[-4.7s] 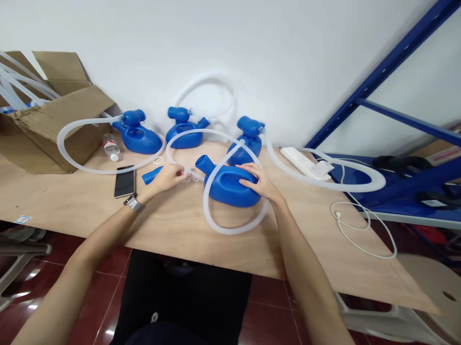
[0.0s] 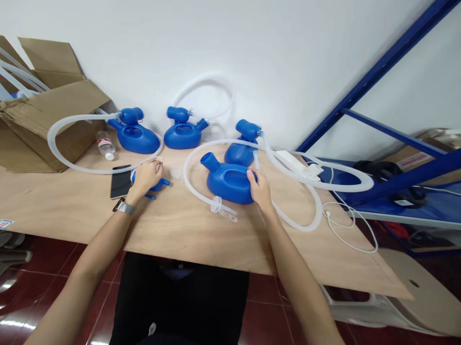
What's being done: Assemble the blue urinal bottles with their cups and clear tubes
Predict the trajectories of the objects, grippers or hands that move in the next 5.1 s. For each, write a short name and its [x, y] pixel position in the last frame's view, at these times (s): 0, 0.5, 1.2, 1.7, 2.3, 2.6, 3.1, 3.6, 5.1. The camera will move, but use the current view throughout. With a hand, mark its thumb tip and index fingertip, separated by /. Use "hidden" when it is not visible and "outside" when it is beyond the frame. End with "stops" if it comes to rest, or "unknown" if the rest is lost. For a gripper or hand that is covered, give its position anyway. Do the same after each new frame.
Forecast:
blue cup with hook handle: [153, 184] [153, 184] [153, 184] [153, 184] [153, 184] [153, 184] [153, 184] [166, 185] [191, 181]
small white sealing ring: [158, 160] [173, 160] [203, 160] [209, 166] [209, 157] stops
translucent funnel insert: [175, 173] [175, 173] [175, 173] [175, 173] [175, 173] [180, 175] [154, 158] [150, 177] [176, 180]
left hand: [160, 168]/[163, 165] [171, 165]/[167, 163] [207, 163]/[206, 159] [215, 170]/[218, 169] [184, 160]/[188, 151] [180, 179]/[178, 179] [145, 155]/[149, 156] [155, 173]/[157, 174] [188, 187]/[192, 182]
right hand: [249, 171]/[245, 171] [249, 172]/[244, 171] [245, 176]/[242, 175] [242, 179]/[238, 177] [245, 176]/[242, 175] [250, 176]/[247, 173] [177, 214]/[174, 210] [175, 199]/[185, 174] [221, 169]/[198, 178]

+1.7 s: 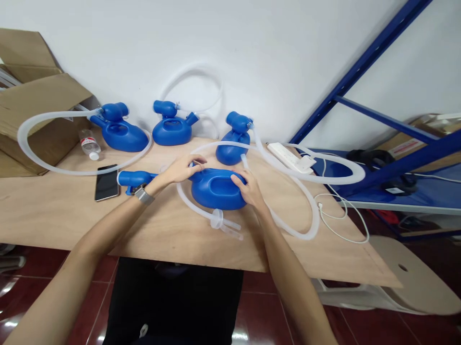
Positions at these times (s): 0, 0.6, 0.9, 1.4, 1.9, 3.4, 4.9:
blue cup with hook handle: [135, 179] [135, 179] [135, 179] [135, 179] [144, 187] [164, 181] [171, 180]
small white sealing ring: [193, 164] [189, 153] stops
translucent funnel insert: [164, 172] [164, 172] [168, 173] [138, 157] [135, 177] [157, 180] [166, 181]
left hand: [201, 167]/[205, 166] [171, 158]/[175, 148] [169, 177]/[167, 177] [129, 155]/[133, 155] [140, 173]/[144, 174] [173, 187]/[178, 180] [177, 191]/[177, 187]
right hand: [230, 175]/[228, 173] [233, 172]/[231, 171] [237, 172]/[235, 168] [161, 215]/[159, 211] [162, 199]/[172, 173] [208, 166]/[186, 175] [182, 193]/[178, 185]

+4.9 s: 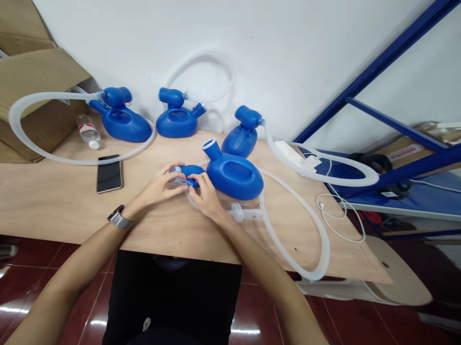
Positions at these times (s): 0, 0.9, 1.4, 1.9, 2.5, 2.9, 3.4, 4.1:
blue urinal bottle: [235, 177] [236, 176] [235, 176] [234, 174] [233, 174] [225, 181] stops
clear corrugated tube with cap: [317, 220] [317, 220] [317, 220] [365, 223] [291, 166] [295, 169] [297, 169] [289, 168]
blue cup with hook handle: [192, 174] [165, 154] stops
translucent funnel insert: [178, 174] [157, 156] [168, 162] stops
left hand: [186, 185]/[185, 181] [162, 157]/[160, 149] [190, 196]/[197, 184] [221, 218]/[238, 216] [175, 142]/[183, 141] [191, 146]/[198, 142] [204, 167]/[198, 144] [204, 163]/[199, 145]
right hand: [190, 187]/[186, 179] [216, 183]/[216, 172] [259, 217]/[252, 217] [257, 184]/[251, 169] [246, 170]/[245, 167] [239, 175]/[239, 169] [239, 175]/[239, 171] [238, 174]/[239, 173]

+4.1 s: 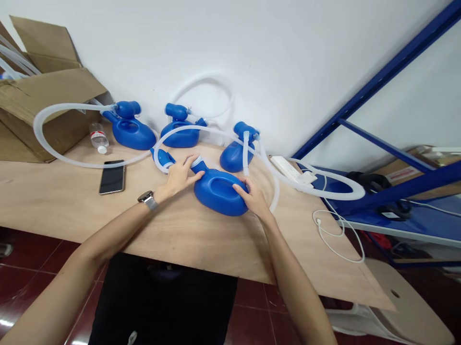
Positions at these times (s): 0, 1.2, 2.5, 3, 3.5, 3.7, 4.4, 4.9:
blue urinal bottle: [220, 192] [226, 190] [225, 193] [225, 191] [221, 193] [219, 197] [215, 182] [215, 182]
clear corrugated tube with cap: [275, 179] [280, 182] [280, 182] [280, 181] [283, 188] [283, 188] [265, 174] [257, 181]
translucent funnel insert: [169, 168] [169, 168] [169, 168] [169, 168] [169, 168] [169, 168] [165, 170] [154, 167]
left hand: [202, 171]/[198, 155] [211, 168]/[210, 170] [209, 169]/[208, 168] [210, 167]/[208, 170] [210, 169]/[208, 168] [208, 169]/[209, 168] [173, 178]/[166, 162] [165, 173]/[166, 166]
right hand: [234, 184]/[236, 183] [236, 185]/[237, 183] [235, 186]/[236, 183] [235, 187]/[237, 184] [236, 189]/[238, 185] [234, 189]/[237, 185] [244, 182]/[245, 167] [211, 200]/[202, 183]

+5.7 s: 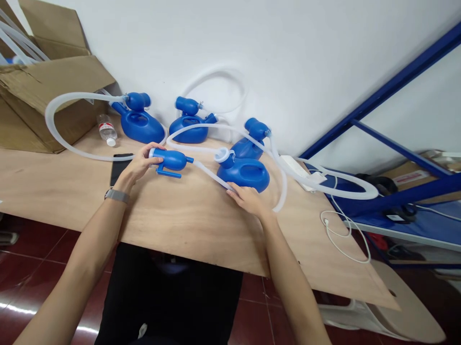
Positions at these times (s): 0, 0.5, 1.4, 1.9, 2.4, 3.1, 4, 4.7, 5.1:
clear corrugated tube with cap: [283, 176] [285, 175] [281, 179] [280, 180] [279, 184] [278, 177] [272, 173] [283, 174] [290, 179]
blue cup with hook handle: [171, 160] [171, 162] [177, 178] [175, 182] [178, 185] [190, 193] [185, 187] [185, 186] [190, 190]
translucent funnel insert: [152, 154] [153, 156] [158, 178] [156, 180] [160, 182] [171, 189] [169, 185] [168, 186] [171, 189]
left hand: [164, 161]/[163, 151] [165, 163]/[165, 153] [176, 167]/[178, 169] [173, 166]/[173, 174] [177, 168]/[178, 178] [181, 176]/[192, 183] [176, 162]/[169, 173] [175, 159]/[169, 174] [181, 163]/[176, 177]
right hand: [229, 191]/[224, 185] [229, 192]/[225, 184] [228, 196]/[220, 185] [218, 198]/[213, 186] [205, 196]/[203, 190] [216, 196]/[213, 192] [206, 204]/[212, 213] [219, 185]/[222, 184] [213, 187]/[213, 185]

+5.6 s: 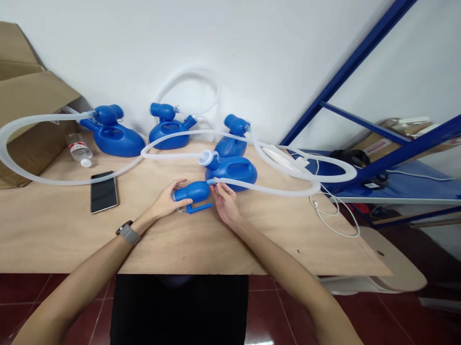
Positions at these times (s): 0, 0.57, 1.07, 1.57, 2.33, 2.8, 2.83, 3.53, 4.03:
blue urinal bottle: [233, 172] [233, 172] [233, 172] [233, 172] [229, 173] [204, 188] [203, 189] [185, 186] [150, 164]
clear corrugated tube with cap: [300, 170] [293, 174] [293, 173] [277, 171] [276, 160] [295, 174] [294, 176] [277, 209] [249, 183]
blue cup with hook handle: [192, 193] [190, 193] [191, 194] [193, 194] [192, 181] [192, 172] [192, 171] [176, 156] [134, 137]
translucent funnel insert: [174, 196] [170, 194] [171, 196] [174, 201] [177, 193] [179, 187] [182, 187] [155, 161] [115, 139]
right hand: [216, 184]/[216, 183] [212, 189]/[213, 183] [211, 190]/[213, 185] [210, 189]/[211, 184] [239, 171]/[249, 158] [205, 193]/[220, 168] [204, 195]/[218, 169] [198, 215]/[200, 179] [197, 213]/[195, 197]

